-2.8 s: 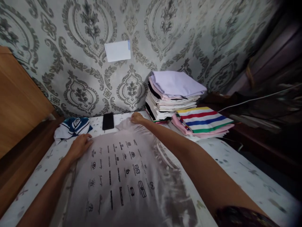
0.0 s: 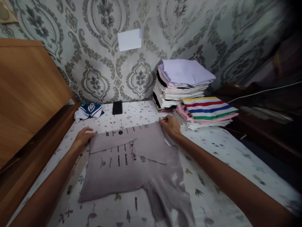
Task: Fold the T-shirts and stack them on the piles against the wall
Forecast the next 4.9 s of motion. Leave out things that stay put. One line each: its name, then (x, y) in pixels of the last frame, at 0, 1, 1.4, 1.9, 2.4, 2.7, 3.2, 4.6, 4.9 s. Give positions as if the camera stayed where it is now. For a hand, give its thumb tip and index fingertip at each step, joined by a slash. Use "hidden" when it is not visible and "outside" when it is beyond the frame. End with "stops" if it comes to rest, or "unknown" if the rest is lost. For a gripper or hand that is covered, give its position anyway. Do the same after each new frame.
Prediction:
gray printed T-shirt: (127, 158) (128, 157) (127, 156) (127, 158) (128, 160) (128, 148) (128, 147) (133, 146) (133, 145)
left hand: (96, 132)/(93, 130) (118, 139)/(116, 129) (101, 144)/(98, 135) (92, 203)/(99, 185) (89, 190)/(93, 185) (93, 158)/(91, 160) (98, 158)/(95, 154) (151, 134)/(147, 133) (148, 129)/(145, 132)
right hand: (160, 119)/(162, 121) (142, 132)/(142, 122) (150, 136)/(147, 130) (205, 209)/(187, 192) (195, 211)/(184, 205) (162, 132)/(167, 135) (178, 145)/(177, 152) (188, 160)/(177, 150) (188, 161)/(177, 152)

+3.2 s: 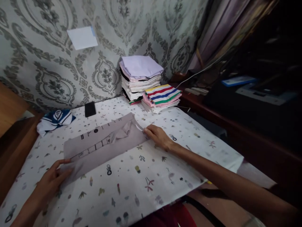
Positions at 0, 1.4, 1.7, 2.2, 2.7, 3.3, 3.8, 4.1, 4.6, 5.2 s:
left hand: (73, 164)/(70, 162) (123, 125)/(120, 126) (120, 122)/(119, 125) (99, 146)/(102, 143) (98, 157)/(98, 145) (103, 143)/(100, 139) (64, 132)/(69, 136) (70, 137)/(66, 137) (71, 135)/(67, 136) (69, 135)/(65, 134)
right hand: (144, 128)/(145, 134) (154, 138)/(145, 133) (154, 138)/(145, 134) (135, 134)/(132, 135) (96, 139)/(93, 141) (120, 118)/(119, 117) (125, 119)/(123, 118) (126, 118)/(124, 116) (131, 114)/(129, 114) (132, 114)/(131, 115)

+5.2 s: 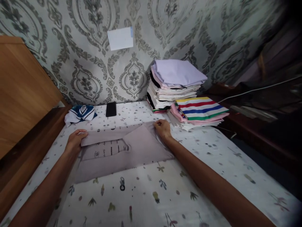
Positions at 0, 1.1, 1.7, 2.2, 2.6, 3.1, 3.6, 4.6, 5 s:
left hand: (89, 133)/(86, 131) (112, 142)/(115, 141) (92, 141)/(92, 142) (110, 140)/(109, 132) (124, 148)/(127, 142) (112, 160)/(105, 164) (111, 161)/(103, 165) stops
right hand: (155, 124)/(154, 125) (146, 149)/(142, 153) (134, 137)/(126, 135) (140, 134)/(138, 128) (164, 132)/(158, 129) (169, 155)/(171, 156) (179, 157)/(178, 158) (182, 161)/(175, 154) (181, 159)/(176, 160)

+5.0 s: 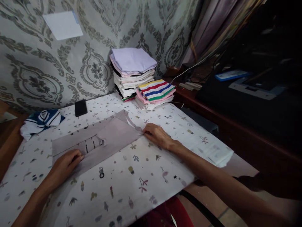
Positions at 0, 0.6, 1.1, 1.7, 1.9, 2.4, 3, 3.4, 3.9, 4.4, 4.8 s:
gray printed T-shirt: (98, 141) (99, 141) (96, 144) (94, 144) (95, 144) (95, 146) (97, 143) (96, 143) (95, 142) (104, 139) (106, 138)
left hand: (84, 156)/(78, 162) (84, 156)/(79, 162) (58, 165)/(53, 173) (54, 172)/(49, 178) (55, 170)/(54, 170) (53, 172)/(52, 167) (74, 170)/(71, 157) (49, 143)/(49, 141) (53, 140)/(50, 139) (91, 125)/(87, 126) (89, 127)/(89, 126)
right hand: (146, 134)/(143, 135) (141, 133)/(141, 135) (137, 133)/(135, 128) (126, 143)/(119, 133) (126, 142)/(119, 133) (121, 140)/(116, 134) (115, 132)/(112, 128) (56, 200)/(57, 192) (60, 180)/(56, 181) (96, 160)/(100, 153) (94, 155)/(98, 156)

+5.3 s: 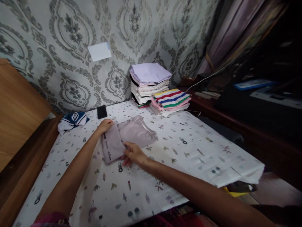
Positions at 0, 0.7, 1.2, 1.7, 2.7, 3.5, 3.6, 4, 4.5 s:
left hand: (115, 123)/(112, 126) (112, 126)/(110, 127) (109, 123)/(106, 127) (106, 126)/(107, 127) (119, 151)/(119, 146) (120, 151)/(119, 155) (120, 152)/(120, 154) (120, 153)/(120, 155) (119, 149)/(119, 151)
right hand: (123, 151)/(121, 143) (119, 128)/(117, 124) (113, 125)/(114, 126) (117, 127)/(116, 129) (125, 147)/(123, 148) (125, 146)/(123, 149) (125, 146)/(124, 149) (125, 145)/(124, 149) (123, 143)/(124, 147)

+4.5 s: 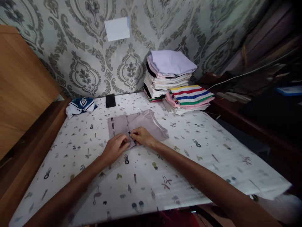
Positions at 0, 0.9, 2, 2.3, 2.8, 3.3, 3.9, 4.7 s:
gray printed T-shirt: (133, 128) (133, 129) (135, 130) (135, 130) (147, 126) (152, 125) (154, 127) (148, 126)
left hand: (128, 142)/(128, 144) (132, 155)/(132, 159) (112, 122)/(109, 117) (115, 130)/(113, 129) (153, 115)/(149, 110) (159, 118)/(155, 112) (158, 117)/(158, 112) (143, 152)/(150, 149)
right hand: (132, 136)/(132, 140) (133, 134)/(130, 136) (118, 126)/(118, 120) (118, 125)/(118, 120) (152, 106)/(143, 108) (162, 108)/(159, 109) (166, 109)/(163, 108) (147, 117)/(145, 112)

